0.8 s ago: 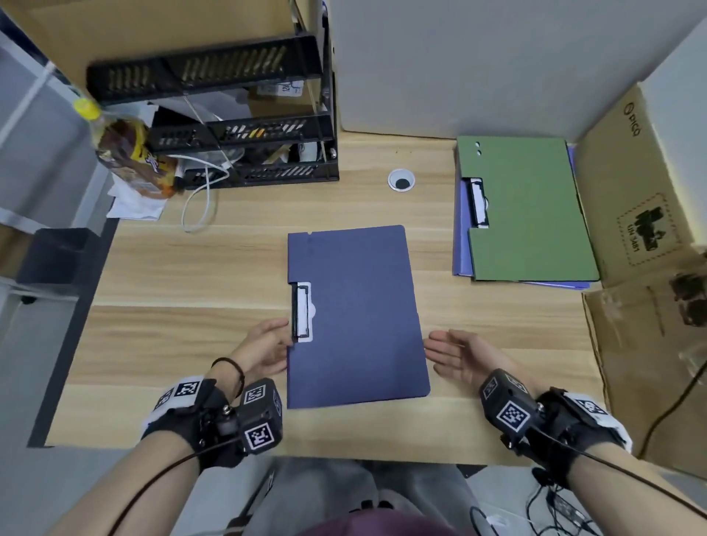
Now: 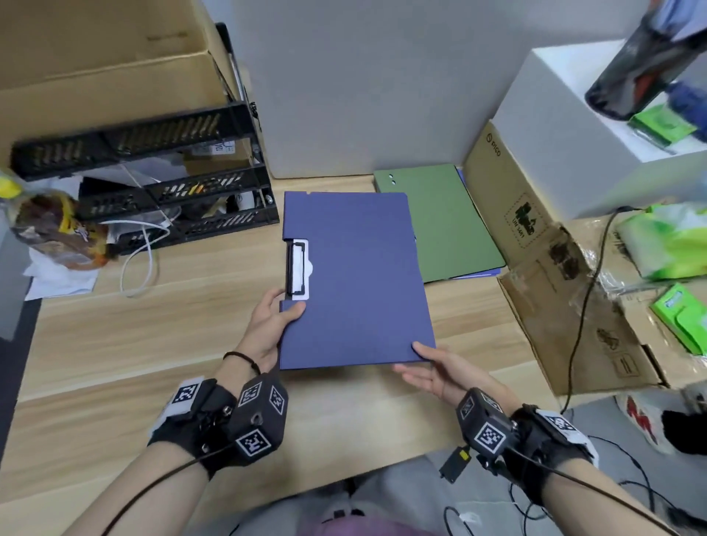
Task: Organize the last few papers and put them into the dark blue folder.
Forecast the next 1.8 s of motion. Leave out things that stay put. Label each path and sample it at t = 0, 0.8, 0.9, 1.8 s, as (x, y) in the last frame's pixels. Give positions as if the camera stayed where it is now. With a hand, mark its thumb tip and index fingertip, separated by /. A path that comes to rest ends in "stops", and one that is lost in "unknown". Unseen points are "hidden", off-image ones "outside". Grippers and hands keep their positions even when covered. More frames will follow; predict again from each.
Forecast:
dark blue clipboard folder: (353, 277) (437, 227) (439, 223) (442, 210)
left hand: (305, 306)/(295, 287) (400, 265)/(392, 238) (400, 269)/(395, 242) (390, 268)/(396, 255)
right hand: (410, 344)/(400, 342) (459, 284)/(448, 284) (460, 280)/(448, 280) (453, 279)/(446, 278)

